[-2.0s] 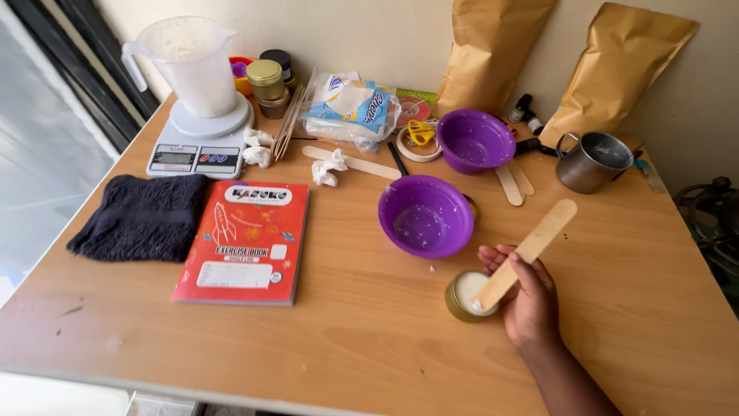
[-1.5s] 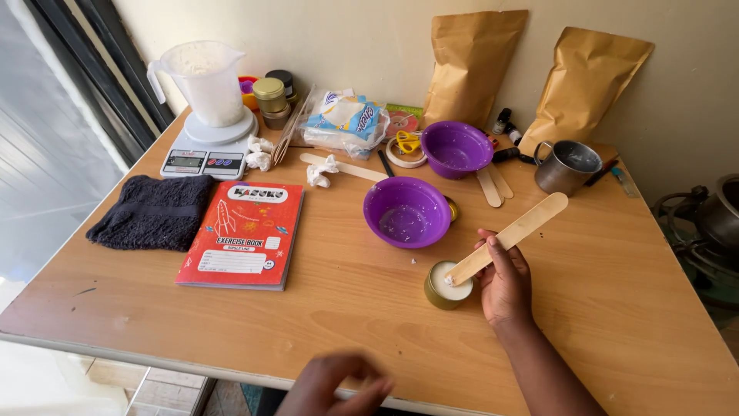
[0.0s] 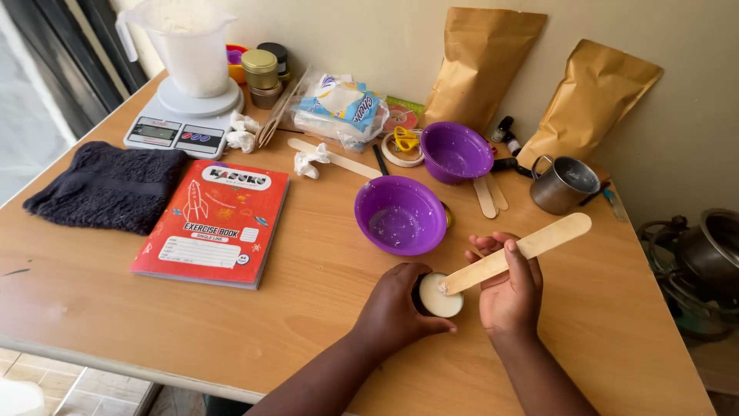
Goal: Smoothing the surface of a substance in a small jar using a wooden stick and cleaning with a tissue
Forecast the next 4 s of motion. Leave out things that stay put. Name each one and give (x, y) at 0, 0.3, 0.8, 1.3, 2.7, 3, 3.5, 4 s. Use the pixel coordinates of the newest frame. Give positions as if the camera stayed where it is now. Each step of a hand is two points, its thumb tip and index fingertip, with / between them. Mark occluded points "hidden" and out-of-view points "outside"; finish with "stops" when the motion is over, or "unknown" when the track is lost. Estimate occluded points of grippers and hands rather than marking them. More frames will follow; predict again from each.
wide wooden stick: (516, 253) (514, 256) (505, 239) (505, 248) (511, 228) (510, 231) (507, 233) (503, 237)
small gold jar of white wax: (439, 296) (441, 304) (436, 290) (439, 294) (452, 287) stops
left hand: (458, 336)/(432, 277) (453, 338)/(434, 278) (448, 333)/(433, 275) (449, 334)/(434, 276) (459, 332)/(447, 280) stops
right hand: (510, 246)/(497, 238) (530, 228)/(508, 227) (564, 220)/(525, 212) (555, 217)/(537, 211) (538, 191)/(527, 189) (537, 192)/(528, 189) (535, 192)/(525, 191) (531, 198)/(523, 197)

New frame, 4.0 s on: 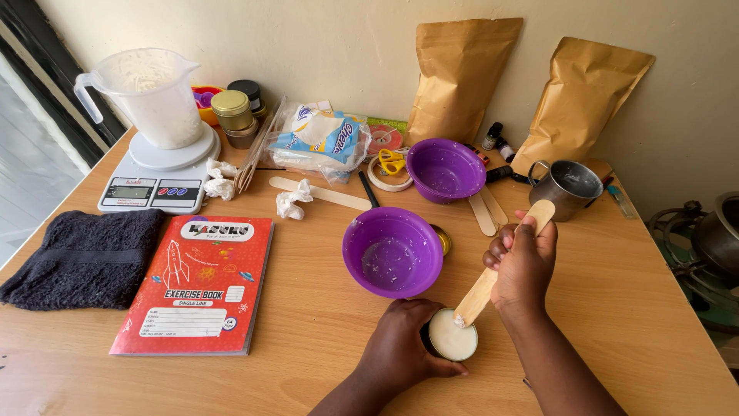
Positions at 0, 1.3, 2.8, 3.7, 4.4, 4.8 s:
wide wooden stick: (503, 263) (490, 273) (506, 265) (494, 272) (505, 267) (515, 263)
right hand: (529, 219)/(519, 218) (509, 228)/(501, 227) (529, 222)/(519, 218) (514, 229)/(506, 226) (529, 226)/(526, 223) (544, 225)/(536, 218)

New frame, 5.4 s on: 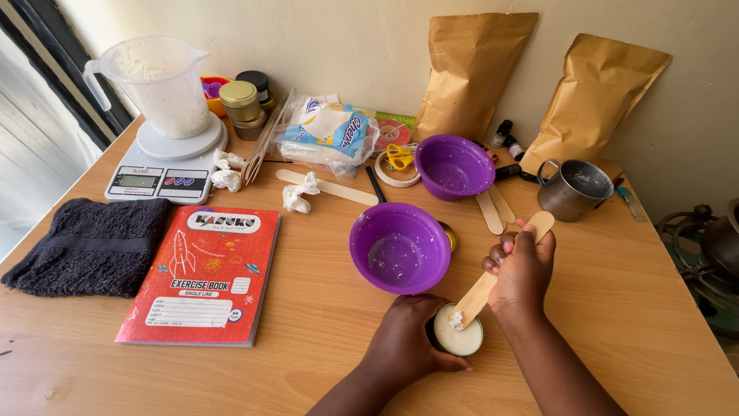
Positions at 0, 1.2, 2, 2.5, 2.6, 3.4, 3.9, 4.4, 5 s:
wide wooden stick: (501, 270) (517, 262) (501, 270) (498, 272) (499, 271) (529, 260) (511, 267) (502, 271) (533, 259)
right hand: (529, 229)/(521, 226) (545, 221)/(535, 218) (526, 227)/(518, 224) (524, 230)/(517, 227) (525, 230)/(517, 227) (557, 220)/(545, 216) (535, 222)/(526, 219) (526, 229)/(517, 224) (563, 224)/(554, 218)

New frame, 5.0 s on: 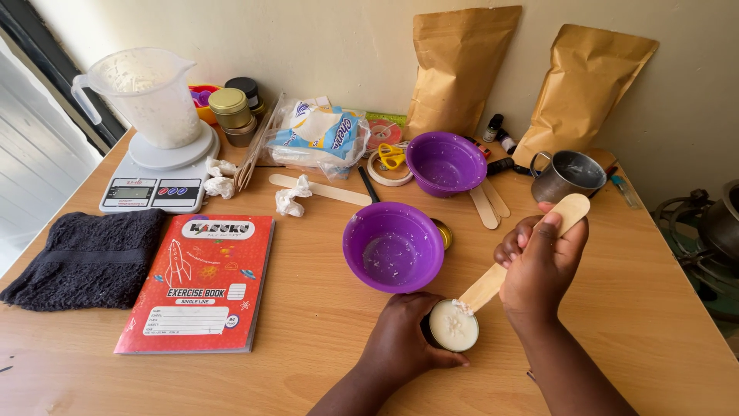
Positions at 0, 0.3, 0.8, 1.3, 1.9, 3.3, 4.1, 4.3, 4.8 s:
wide wooden stick: (523, 253) (520, 256) (477, 277) (514, 255) (495, 264) (490, 271) (494, 270) (519, 255) (511, 259)
right hand: (552, 216)/(542, 211) (552, 219)/(540, 213) (500, 229)/(494, 226) (546, 217)/(538, 213) (522, 222)/(516, 220) (520, 225)/(511, 223) (524, 224)/(517, 222) (549, 220)/(541, 214) (541, 221)/(535, 216)

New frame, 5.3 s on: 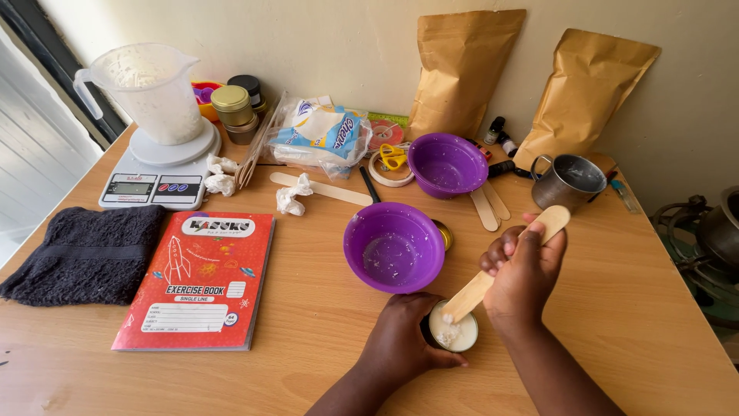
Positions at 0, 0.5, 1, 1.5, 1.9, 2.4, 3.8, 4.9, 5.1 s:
wide wooden stick: (506, 265) (507, 263) (519, 258) (518, 258) (518, 259) (523, 259) (506, 263) (489, 273) (513, 262)
left hand: (469, 369)/(447, 314) (468, 368)/(449, 311) (468, 368)/(449, 310) (468, 367)/(449, 314) (468, 369)/(449, 315) (470, 367)/(449, 315) (471, 369)/(448, 314) (455, 365)/(452, 309) (457, 372)/(446, 298)
right hand: (538, 224)/(530, 221) (538, 223)/(530, 217) (548, 221)/(541, 216) (547, 220)/(539, 215) (548, 223)/(541, 218) (552, 224)/(546, 218) (541, 225)/(533, 221) (521, 227)/(514, 225) (544, 224)/(538, 219)

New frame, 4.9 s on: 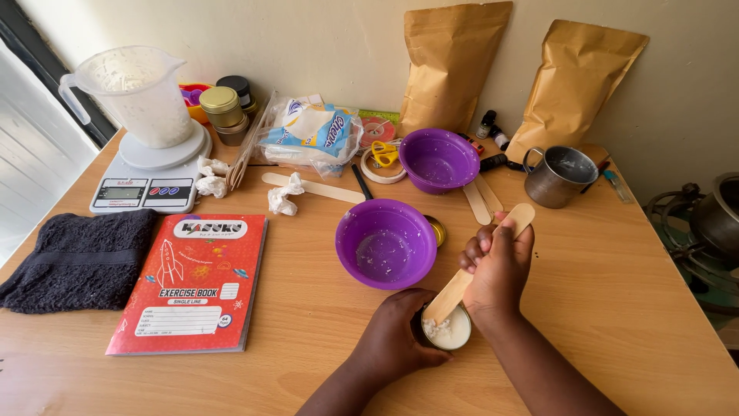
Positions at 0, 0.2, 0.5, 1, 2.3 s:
wide wooden stick: (479, 267) (503, 255) (507, 252) (511, 250) (486, 261)
right hand: (510, 220)/(503, 219) (532, 216)/(526, 211) (538, 217)/(529, 212) (540, 214)/(533, 209) (513, 216)/(507, 215)

